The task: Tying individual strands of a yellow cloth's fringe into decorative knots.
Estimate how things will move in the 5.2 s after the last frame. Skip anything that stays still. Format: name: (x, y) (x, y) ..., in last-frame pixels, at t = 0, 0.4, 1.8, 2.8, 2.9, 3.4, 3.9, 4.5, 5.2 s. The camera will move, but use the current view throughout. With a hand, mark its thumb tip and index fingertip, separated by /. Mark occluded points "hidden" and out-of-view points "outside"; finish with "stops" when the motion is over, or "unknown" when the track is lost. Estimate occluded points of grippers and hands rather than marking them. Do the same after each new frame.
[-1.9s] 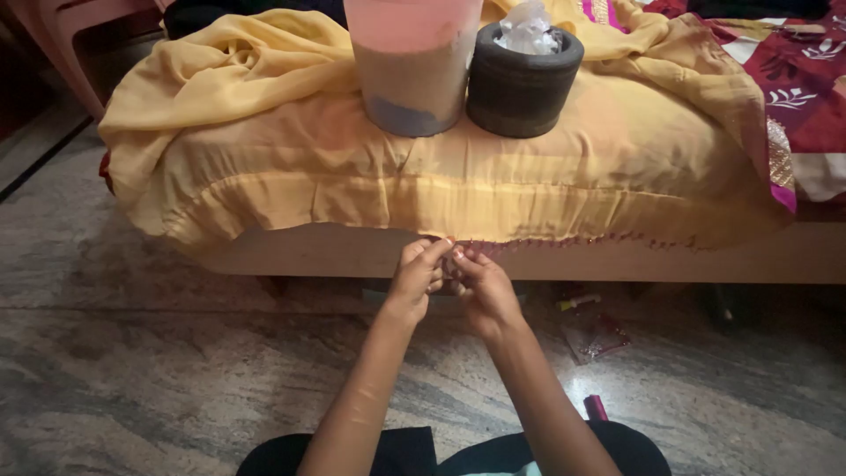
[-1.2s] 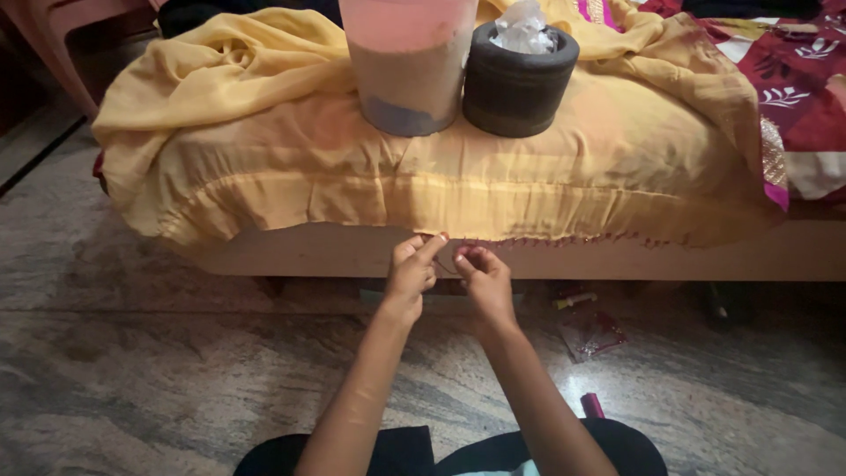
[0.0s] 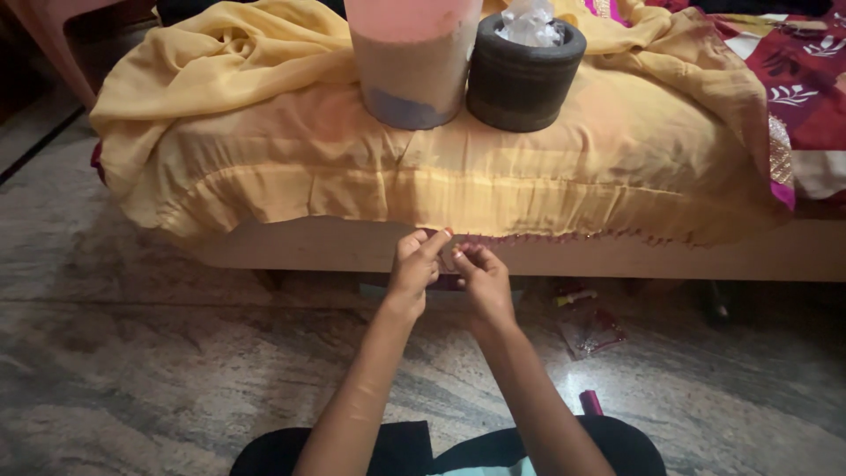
dark pink thread: (448, 255) (449, 256) (460, 280) (488, 315) (489, 315) (492, 316) (470, 271) (476, 261) (474, 263)
left hand: (446, 230)/(439, 245) (449, 231)/(445, 244) (443, 271)/(448, 268) (455, 254)/(458, 251) (455, 255)/(460, 250) (454, 253)/(457, 252) (457, 263)/(456, 258) (465, 284)/(461, 280) (463, 286)/(459, 283)
right hand: (457, 251)/(457, 249) (457, 243)/(457, 244) (488, 286)/(485, 286) (524, 384)/(520, 386) (526, 385)/(522, 389) (528, 389)/(522, 391) (515, 333)/(504, 327) (499, 266)/(493, 258) (491, 271)/(487, 264)

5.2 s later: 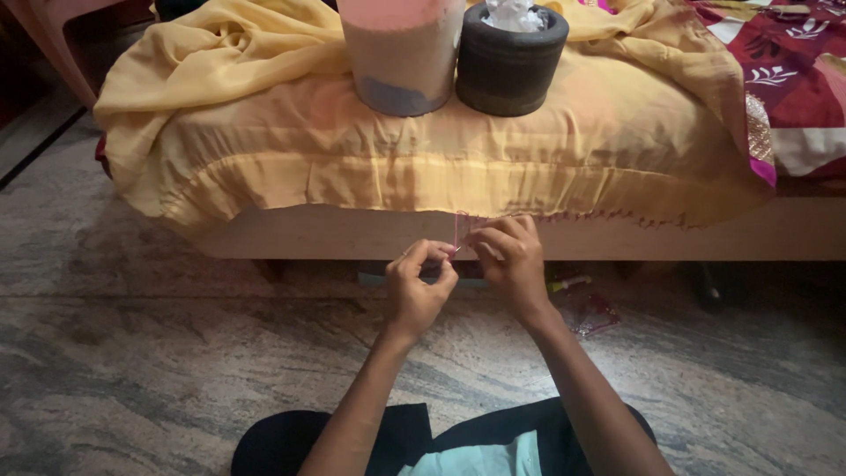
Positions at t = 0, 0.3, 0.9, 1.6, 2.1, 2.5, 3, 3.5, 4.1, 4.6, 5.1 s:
dark pink thread: (459, 238) (458, 239) (451, 269) (454, 239) (456, 234) (456, 228) (453, 220) (471, 224) (464, 218) (457, 237) (445, 233)
left hand: (448, 260)/(444, 257) (448, 261)/(445, 257) (443, 264)/(443, 263) (445, 239)/(445, 241) (444, 238)/(443, 241) (438, 211)/(446, 239) (449, 197)/(458, 221) (464, 224)/(462, 220) (458, 213)/(460, 211) (442, 243)/(439, 243) (434, 238)/(430, 241)
right hand: (475, 246)/(470, 239) (472, 250)/(467, 243) (460, 353)/(455, 353) (474, 281)/(470, 270) (463, 237)/(462, 234) (469, 238)/(468, 237) (465, 239)/(454, 228) (477, 220)/(474, 220) (477, 223)/(471, 219) (467, 242)/(469, 237) (474, 231)/(465, 235)

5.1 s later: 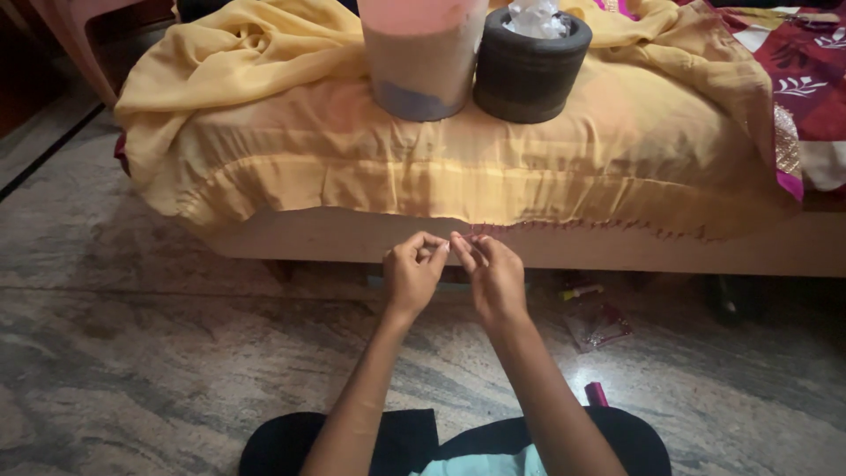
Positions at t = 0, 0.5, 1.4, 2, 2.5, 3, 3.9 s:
dark pink thread: (455, 239) (463, 237) (479, 231) (485, 232) (477, 239) (455, 245) (469, 241)
left hand: (444, 244)/(440, 247) (450, 244)/(448, 252) (478, 218)/(475, 234) (477, 233)/(477, 229) (471, 236)/(471, 232) (445, 246)/(440, 246) (458, 250)/(454, 252)
right hand: (484, 237)/(475, 241) (482, 239)/(479, 240) (478, 254)/(475, 244) (490, 235)/(489, 234) (482, 243)/(485, 234) (477, 249)/(476, 250) (488, 234)/(483, 235)

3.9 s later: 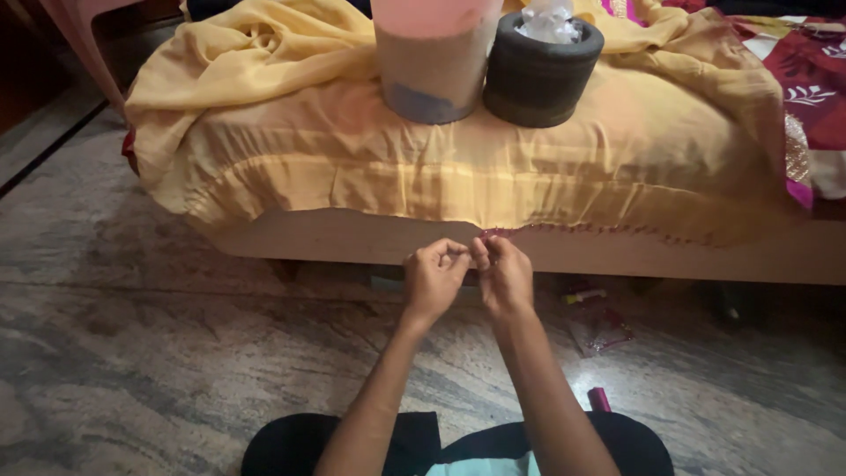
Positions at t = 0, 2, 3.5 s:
dark pink thread: (477, 245) (455, 240) (453, 238)
left hand: (467, 253)/(462, 255) (451, 248)/(455, 248) (447, 247)/(447, 249)
right hand: (495, 238)/(490, 239) outside (567, 345)/(580, 345)

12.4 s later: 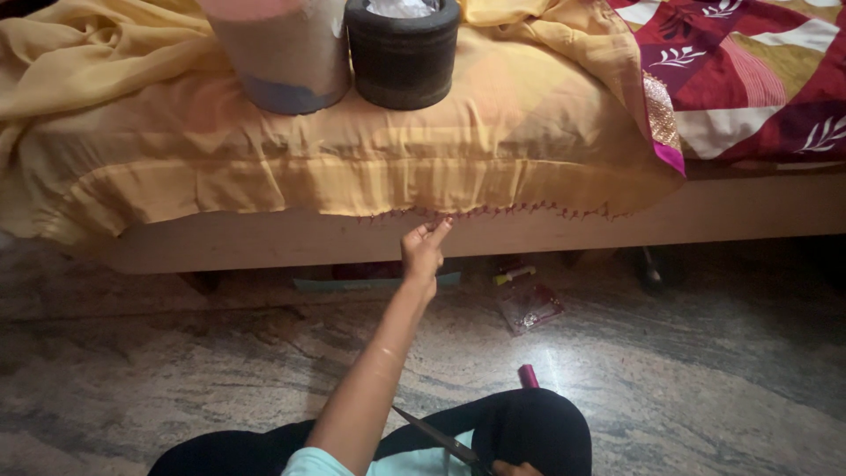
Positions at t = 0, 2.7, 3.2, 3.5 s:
left hand: (449, 222)/(447, 227) (477, 228)/(476, 230) (422, 276)/(430, 271) (420, 327)/(427, 323)

